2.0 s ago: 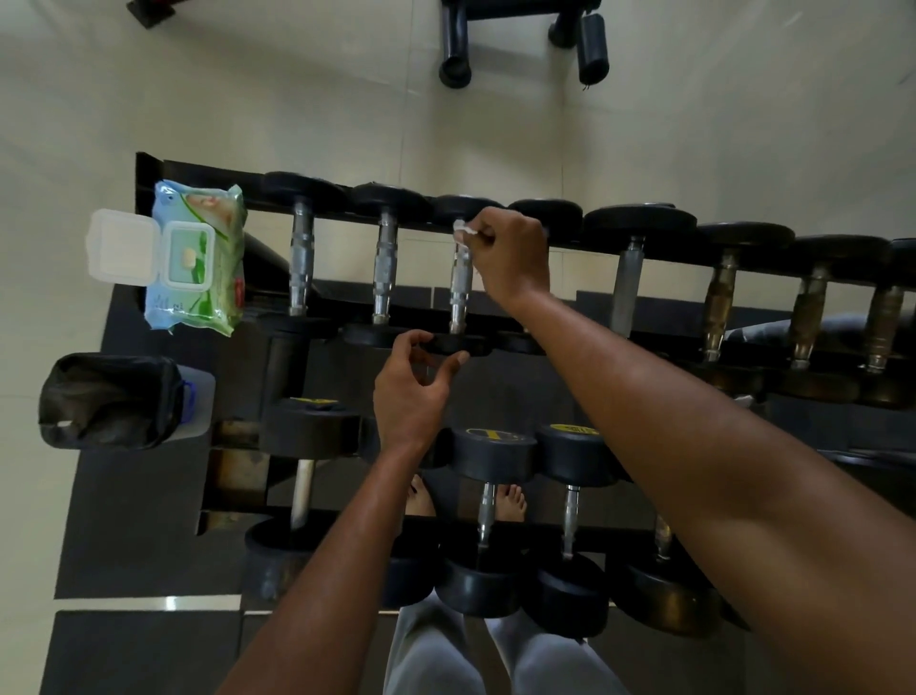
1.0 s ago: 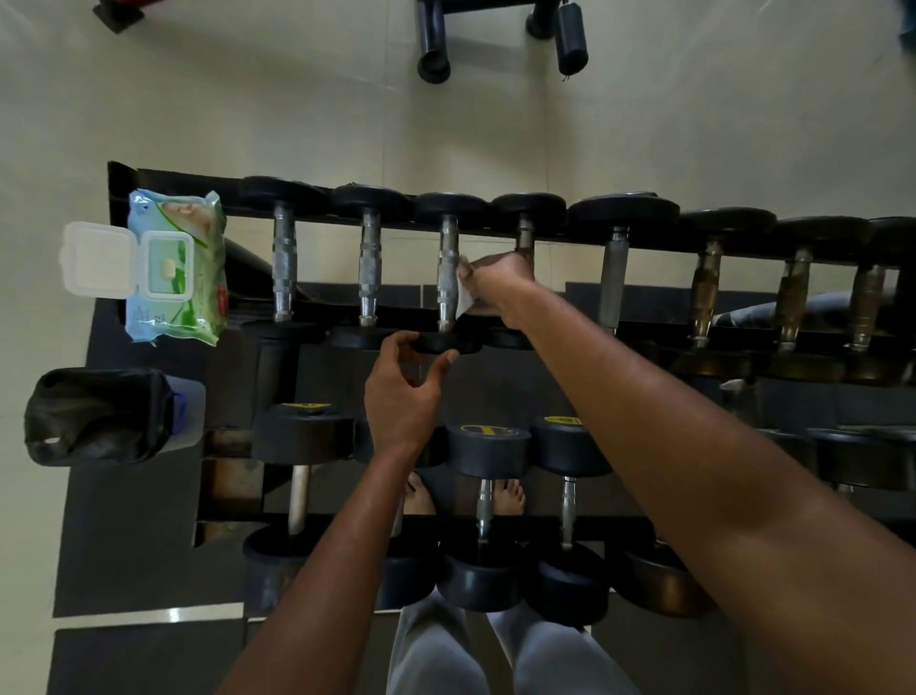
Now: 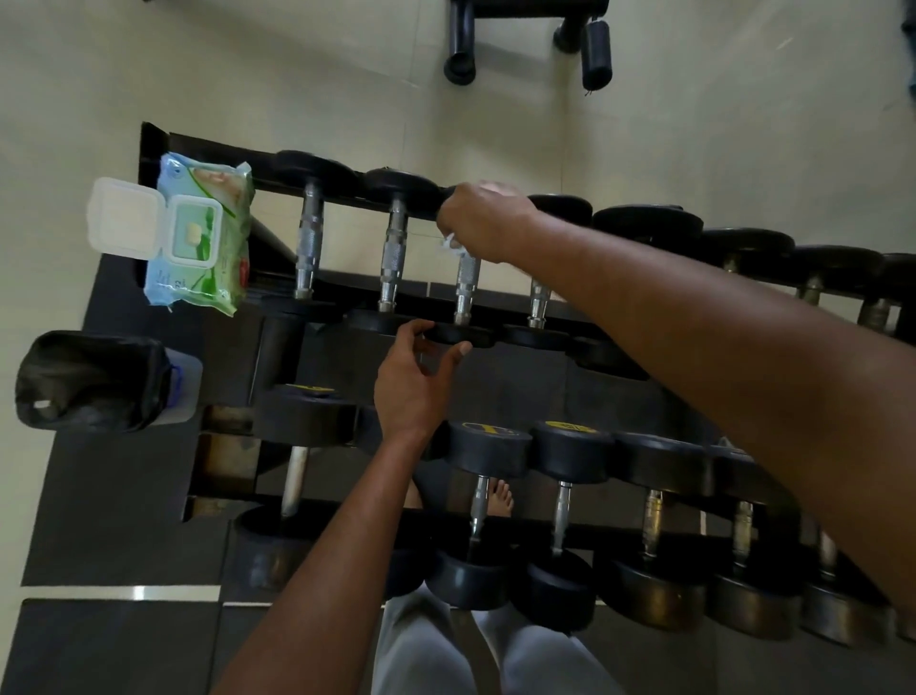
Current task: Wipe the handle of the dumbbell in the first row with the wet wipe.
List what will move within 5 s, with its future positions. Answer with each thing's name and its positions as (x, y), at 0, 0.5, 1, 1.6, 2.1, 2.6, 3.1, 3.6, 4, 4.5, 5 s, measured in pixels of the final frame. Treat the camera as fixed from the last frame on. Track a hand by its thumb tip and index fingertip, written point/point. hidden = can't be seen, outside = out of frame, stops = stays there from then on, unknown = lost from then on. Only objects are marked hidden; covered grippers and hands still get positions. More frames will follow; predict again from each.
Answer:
white wet wipe: (452, 244) (448, 309) (485, 302) (495, 286) (477, 229) (473, 301) (494, 244) (484, 278) (471, 313) (462, 244) (456, 248)
left hand: (465, 341)/(429, 324) (468, 341)/(428, 325) (499, 345)/(435, 339) (451, 335)/(466, 349) (451, 333)/(467, 359) (457, 343)/(430, 331) stops
right hand: (464, 221)/(458, 232) (447, 298)/(441, 294) (487, 286)/(491, 282) (495, 264)/(496, 258) (491, 222)/(484, 223) (470, 285)/(470, 278) (507, 228)/(513, 227) (481, 271)/(487, 266) (473, 317)/(478, 313) (479, 220)/(457, 225) (463, 230)/(455, 239)

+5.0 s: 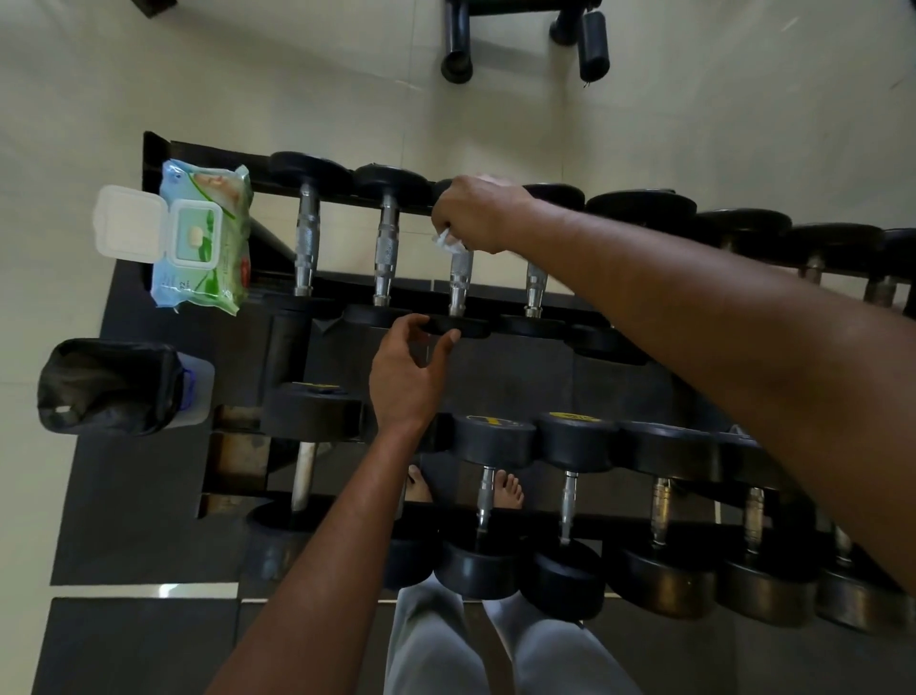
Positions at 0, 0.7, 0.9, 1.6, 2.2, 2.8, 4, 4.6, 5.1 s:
white wet wipe: (449, 241) (443, 306) (448, 298) (548, 305) (536, 303) (538, 302) (541, 305) (552, 223) (557, 234)
left hand: (454, 330)/(427, 321) (463, 328)/(428, 322) (465, 331)/(431, 326) (547, 339)/(525, 321) (542, 341)/(521, 320) (534, 339)/(510, 323) stops
right hand: (455, 222)/(448, 231) (447, 297)/(443, 292) (455, 293)/(452, 288) (555, 307)/(535, 298) (533, 304)/(528, 303) (534, 309)/(533, 302) (537, 311)/(533, 305) (556, 220)/(554, 222) (554, 227)/(554, 222)

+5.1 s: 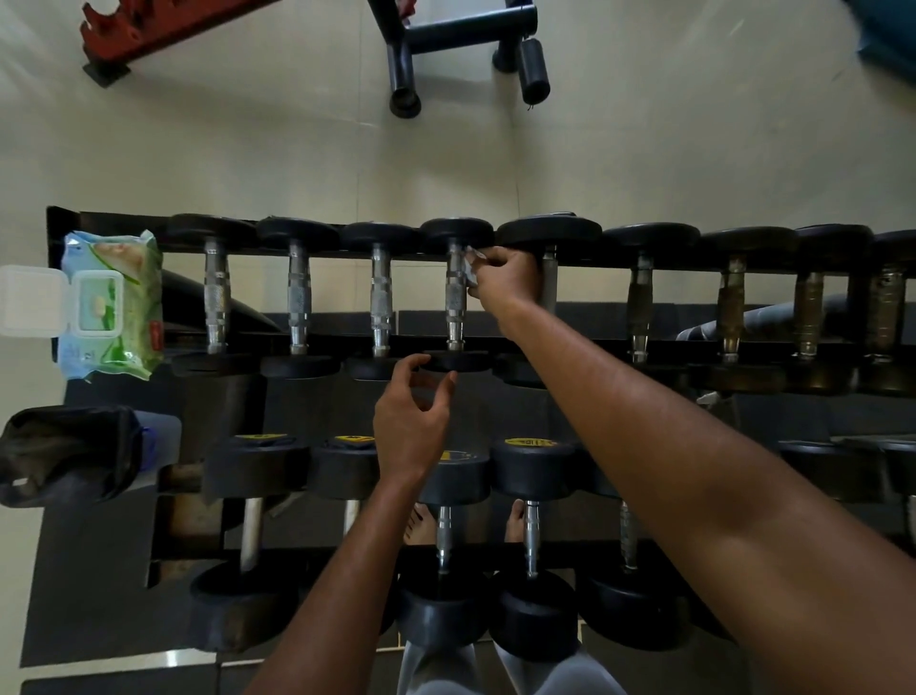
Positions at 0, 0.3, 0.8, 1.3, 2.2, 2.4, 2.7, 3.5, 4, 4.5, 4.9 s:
white wet wipe: (472, 264) (474, 261) (470, 334) (434, 260) (436, 322) (436, 340) (461, 311) (463, 279) (455, 258) (455, 295) (458, 346)
left hand: (452, 375)/(429, 358) (451, 374)/(429, 357) (451, 373)/(427, 358) (451, 373)/(426, 359) (450, 370)/(422, 361) (450, 371)/(423, 362) (466, 376)/(432, 376) (454, 355)/(456, 363) (447, 363)/(464, 376) (452, 378)/(450, 381) (450, 373)/(450, 384)
right hand: (468, 257)/(466, 253) (465, 255)/(466, 258) (464, 333)/(474, 333) (442, 258)/(434, 255) (434, 326)/(431, 319) (441, 336)/(436, 335) (464, 313)/(464, 303) (464, 278)/(461, 274) (467, 252)/(458, 247) (466, 294)/(458, 289) (465, 346)/(456, 338)

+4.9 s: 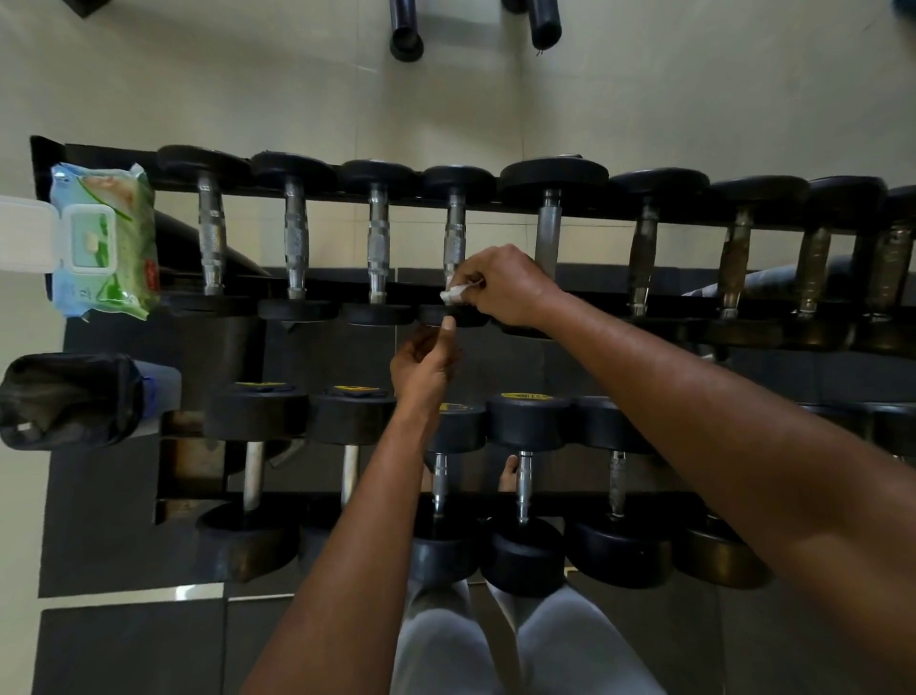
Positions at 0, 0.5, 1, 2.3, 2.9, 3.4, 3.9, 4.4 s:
white wet wipe: (457, 294) (476, 214) (469, 287) (435, 286) (543, 255) (552, 291) (520, 291) (569, 287)
left hand: (448, 320)/(448, 332) (460, 321)/(432, 308) (458, 320)/(430, 310) (462, 317)/(426, 309) (539, 322)/(505, 318) (559, 324)/(520, 313) stops
right hand: (464, 294)/(455, 286) (469, 205)/(471, 208) (460, 288)/(472, 285) (435, 283)/(434, 280) (543, 260)/(536, 242) (557, 294)/(542, 282) (526, 287)/(523, 283) (560, 298)/(562, 292)

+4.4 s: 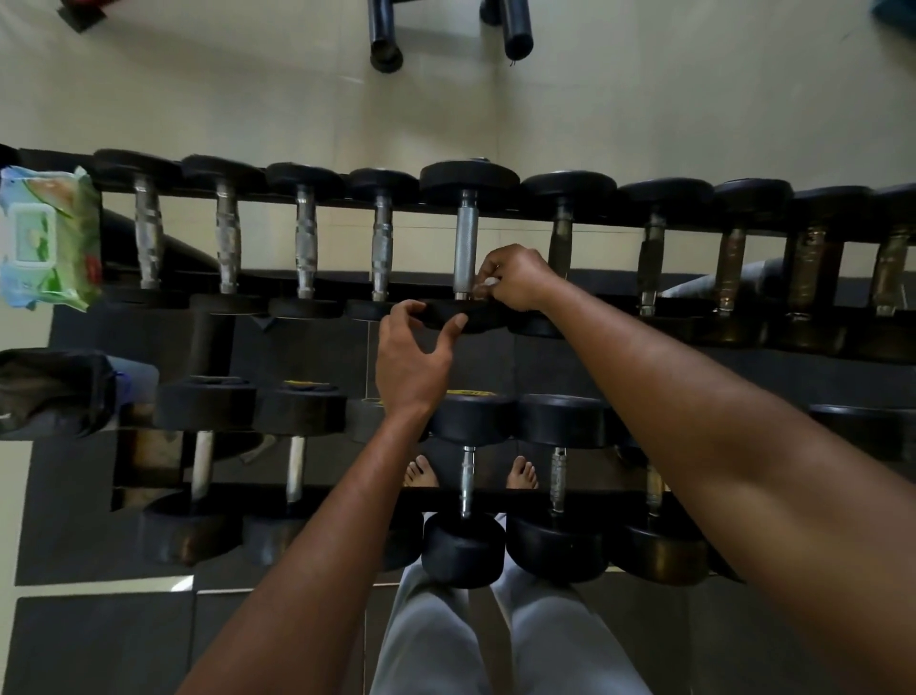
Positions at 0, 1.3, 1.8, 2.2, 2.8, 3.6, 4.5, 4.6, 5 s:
white wet wipe: (488, 284) (477, 211) (490, 214) (487, 246) (468, 219) (445, 266) (479, 248) (480, 248) (484, 241)
left hand: (461, 317)/(425, 309) (463, 318)/(429, 302) (460, 317)/(428, 298) (458, 315)/(426, 298) (459, 315)/(424, 298) (459, 313)/(422, 301) (480, 320)/(447, 312) (489, 327)/(445, 312) (484, 325)/(439, 313)
right hand: (480, 294)/(481, 288) (473, 202)/(479, 211) (479, 215)/(481, 212) (477, 246)/(486, 252) (457, 225)/(466, 223) (450, 259)/(438, 248) (476, 248)/(480, 245) (476, 248)/(480, 242) (479, 241)/(483, 236)

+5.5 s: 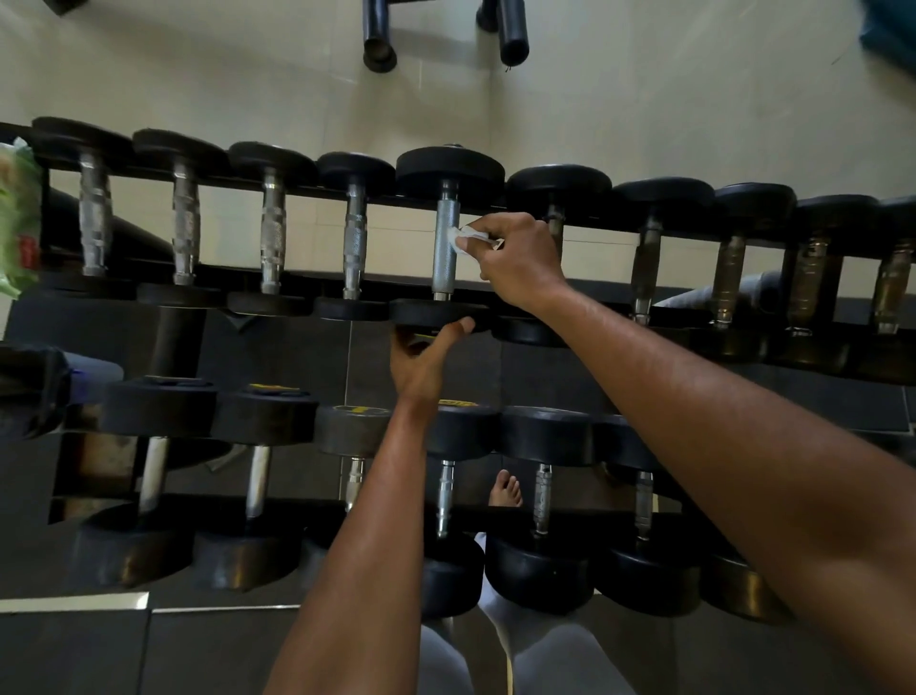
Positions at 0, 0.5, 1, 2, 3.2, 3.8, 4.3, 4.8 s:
white wet wipe: (465, 238) (458, 230) (457, 212) (471, 209) (426, 240) (569, 278) (535, 301) (572, 306)
left hand: (469, 325)/(437, 316) (464, 316)/(427, 315) (434, 321)/(405, 332) (431, 318)/(394, 304) (439, 318)/(395, 306) (570, 341)/(527, 318) stops
right hand: (461, 237)/(467, 231) (459, 231)/(457, 217) (464, 217)/(455, 205) (457, 206)/(470, 208) (437, 234)/(424, 228) (564, 280)/(561, 265) (540, 300)/(536, 301) (567, 313)/(568, 311)

